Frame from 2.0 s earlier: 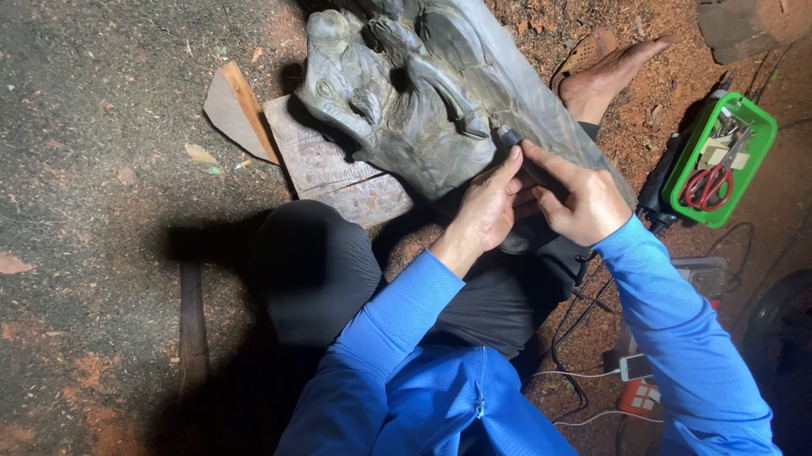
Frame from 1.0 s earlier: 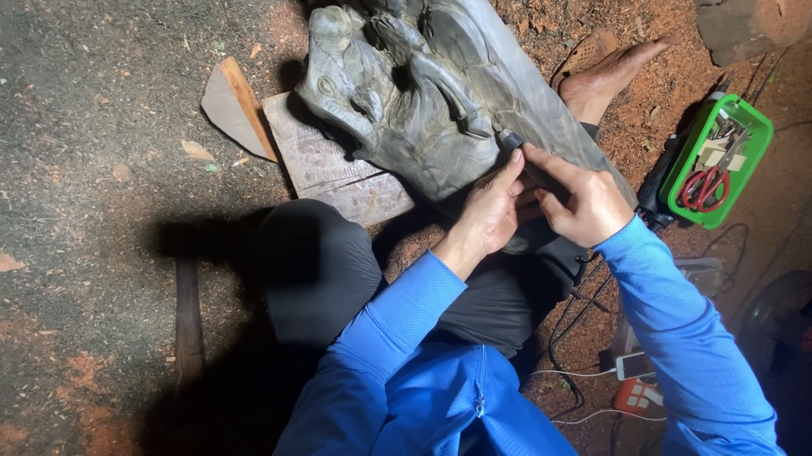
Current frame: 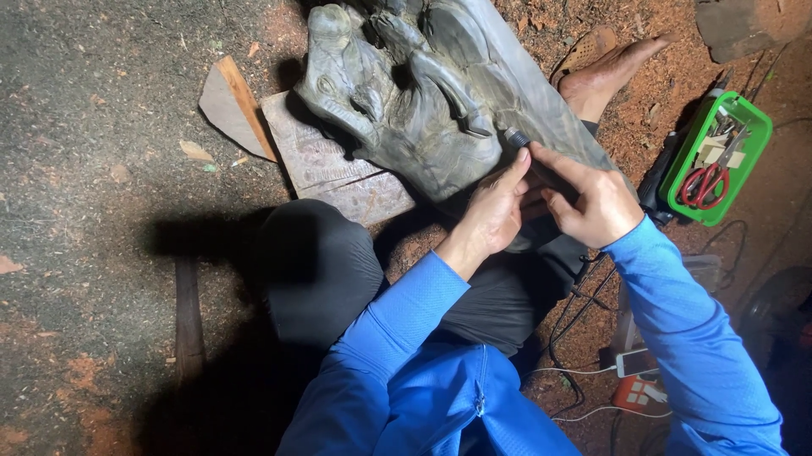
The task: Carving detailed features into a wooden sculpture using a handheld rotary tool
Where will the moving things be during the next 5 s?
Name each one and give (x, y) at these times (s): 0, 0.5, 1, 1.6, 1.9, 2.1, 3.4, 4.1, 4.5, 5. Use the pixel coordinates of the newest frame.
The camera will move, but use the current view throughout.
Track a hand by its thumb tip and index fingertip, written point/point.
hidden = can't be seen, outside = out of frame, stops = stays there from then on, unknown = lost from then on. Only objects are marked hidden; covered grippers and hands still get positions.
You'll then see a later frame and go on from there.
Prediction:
black handheld rotary tool: (546, 171) (545, 168) (542, 167) (544, 171) (547, 169) (548, 171) (522, 176) (518, 175) (517, 186) (541, 193)
left hand: (527, 147)/(540, 155) (525, 144)/(538, 154) (522, 146)/(537, 155) (525, 145)/(540, 155) (529, 142)/(544, 153) (529, 147)/(543, 156) (515, 148)/(515, 160) (501, 144)/(511, 152) (503, 152)/(516, 154) (542, 162)/(550, 174)
right hand: (546, 197)/(532, 149) (547, 195)/(533, 147) (541, 195)/(527, 147) (543, 195)/(526, 146) (543, 195)/(528, 144) (547, 193)/(531, 143) (514, 204)/(516, 151) (515, 192)/(513, 141) (517, 214)/(516, 161) (534, 213)/(530, 162)

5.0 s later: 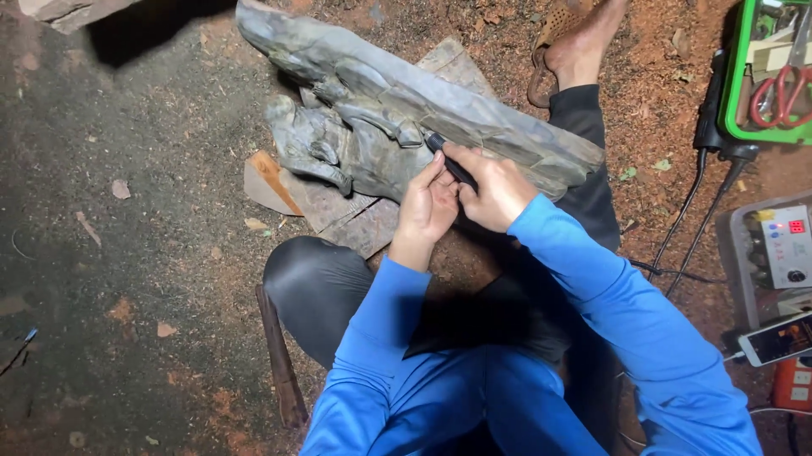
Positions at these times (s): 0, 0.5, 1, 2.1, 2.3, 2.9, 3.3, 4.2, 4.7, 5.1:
black handheld rotary tool: (458, 168) (454, 164) (459, 162) (453, 156) (453, 163) (440, 160) (450, 157) (462, 145) (463, 143) (468, 143)
left hand: (441, 144)/(453, 150) (436, 144)/(450, 143) (438, 146)/(457, 146) (437, 140)/(452, 141) (435, 145)/(449, 144) (421, 140)/(435, 143) (434, 142)/(446, 146) (447, 133)/(468, 134) (449, 131)/(470, 132) (454, 133)/(477, 132)
right hand: (462, 187)/(443, 146) (455, 181)/(438, 141) (458, 180)/(443, 140) (453, 178)/(439, 139) (453, 186)/(438, 144) (448, 184)/(434, 140) (450, 178)/(436, 138) (463, 168)/(436, 135) stops

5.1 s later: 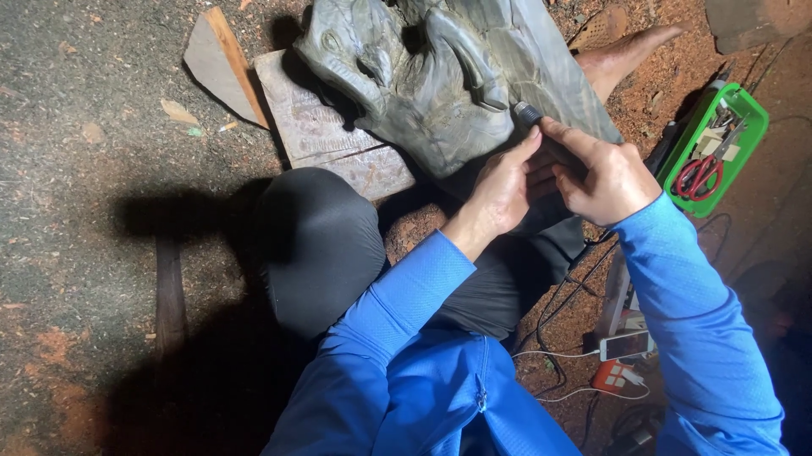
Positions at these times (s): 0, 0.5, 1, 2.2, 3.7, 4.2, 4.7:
black handheld rotary tool: (560, 148) (565, 153) (569, 153) (591, 182) (570, 165) (576, 173) (573, 149)
left hand: (541, 126)/(554, 135) (547, 127)/(560, 139) (543, 136)/(570, 141) (557, 147)/(578, 159) (548, 147)/(574, 149) (555, 156)/(577, 160) (551, 134)/(581, 140)
right hand: (558, 174)/(540, 119) (562, 173)/(544, 122) (583, 182)/(560, 124) (588, 203)/(570, 153) (581, 193)/(562, 135) (590, 201)/(568, 146) (588, 176)/(566, 120)

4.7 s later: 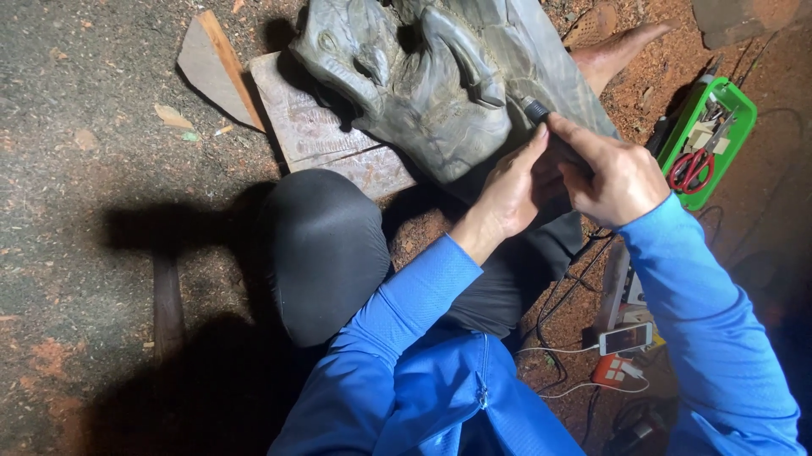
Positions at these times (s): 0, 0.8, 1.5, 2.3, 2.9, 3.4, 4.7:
black handheld rotary tool: (563, 144) (557, 147) (562, 150) (567, 144) (562, 157) (523, 145) (526, 153)
left hand: (542, 130)/(571, 136) (539, 123)/(553, 134) (544, 121)/(558, 132) (544, 129)/(571, 135) (545, 126)/(552, 136) (507, 120)/(527, 123) (522, 116)/(528, 126)
right hand: (579, 171)/(556, 115) (561, 172)/(541, 118) (566, 173)/(547, 121) (587, 172)/(559, 115) (549, 188)/(546, 121) (522, 175)/(518, 122) (532, 179)/(532, 122)

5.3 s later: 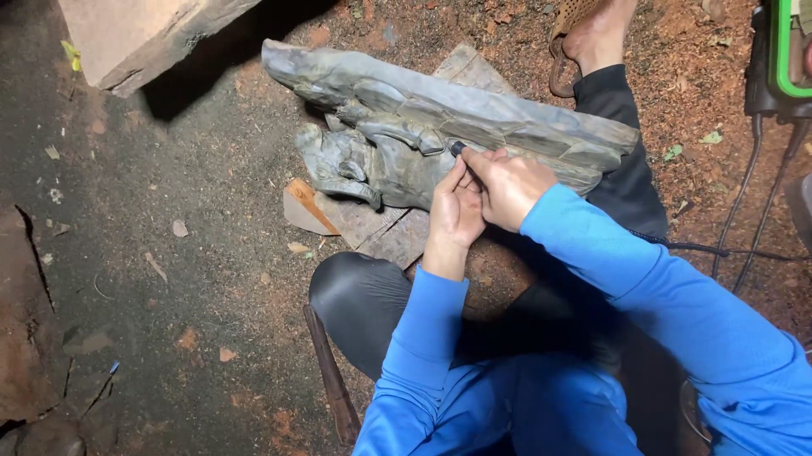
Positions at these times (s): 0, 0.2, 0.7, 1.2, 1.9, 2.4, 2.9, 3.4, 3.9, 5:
black handheld rotary tool: (477, 172) (475, 174) (473, 172) (464, 172) (472, 165) (466, 167) (465, 168) (473, 165) (456, 171) (469, 194)
left hand: (458, 153)/(482, 150) (456, 154)/(480, 148) (452, 152)/(476, 146) (444, 148)/(464, 144) (451, 144)/(469, 143) (443, 144)/(460, 143) (439, 146)/(458, 146) (453, 145)/(468, 147) (434, 149)/(452, 148) (453, 174)/(467, 181)
right hand: (488, 187)/(463, 150) (487, 189)/(462, 152) (481, 187)/(461, 148) (474, 190)/(457, 151) (476, 181)/(459, 144) (476, 185)/(459, 147) (472, 185)/(454, 146) (472, 183)/(456, 142) (466, 190)/(448, 151) (465, 218)/(458, 177)

